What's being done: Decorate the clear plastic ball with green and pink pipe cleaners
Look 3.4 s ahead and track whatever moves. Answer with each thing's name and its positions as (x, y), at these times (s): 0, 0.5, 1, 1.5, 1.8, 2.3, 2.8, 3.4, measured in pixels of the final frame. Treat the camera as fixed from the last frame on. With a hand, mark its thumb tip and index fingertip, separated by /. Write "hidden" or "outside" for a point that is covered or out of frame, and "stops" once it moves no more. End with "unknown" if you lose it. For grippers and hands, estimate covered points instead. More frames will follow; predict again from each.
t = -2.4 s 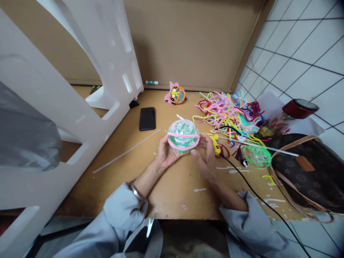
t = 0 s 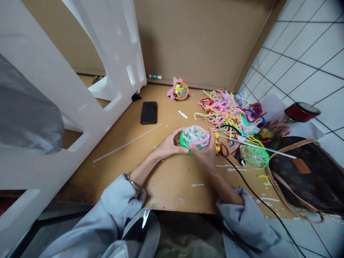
clear plastic ball with green and pink pipe cleaners: (195, 140) (194, 140) (193, 140) (193, 139) (193, 139) (189, 136) (179, 132) (183, 138)
yellow hot glue gun: (217, 141) (217, 141) (217, 141) (217, 141) (217, 141) (217, 141) (210, 137) (215, 128)
left hand: (189, 152)/(189, 130) (189, 148)/(188, 131) (189, 149)/(187, 130) (188, 147)/(187, 129) (185, 145)/(188, 129) (185, 144)/(183, 126) (176, 138)/(174, 122) (181, 144)/(179, 129)
right hand: (188, 143)/(208, 127) (187, 144)/(207, 128) (186, 144)/(208, 128) (191, 142)/(207, 128) (190, 143)/(208, 127) (189, 147)/(207, 126) (209, 142)/(218, 140) (217, 139)/(221, 131)

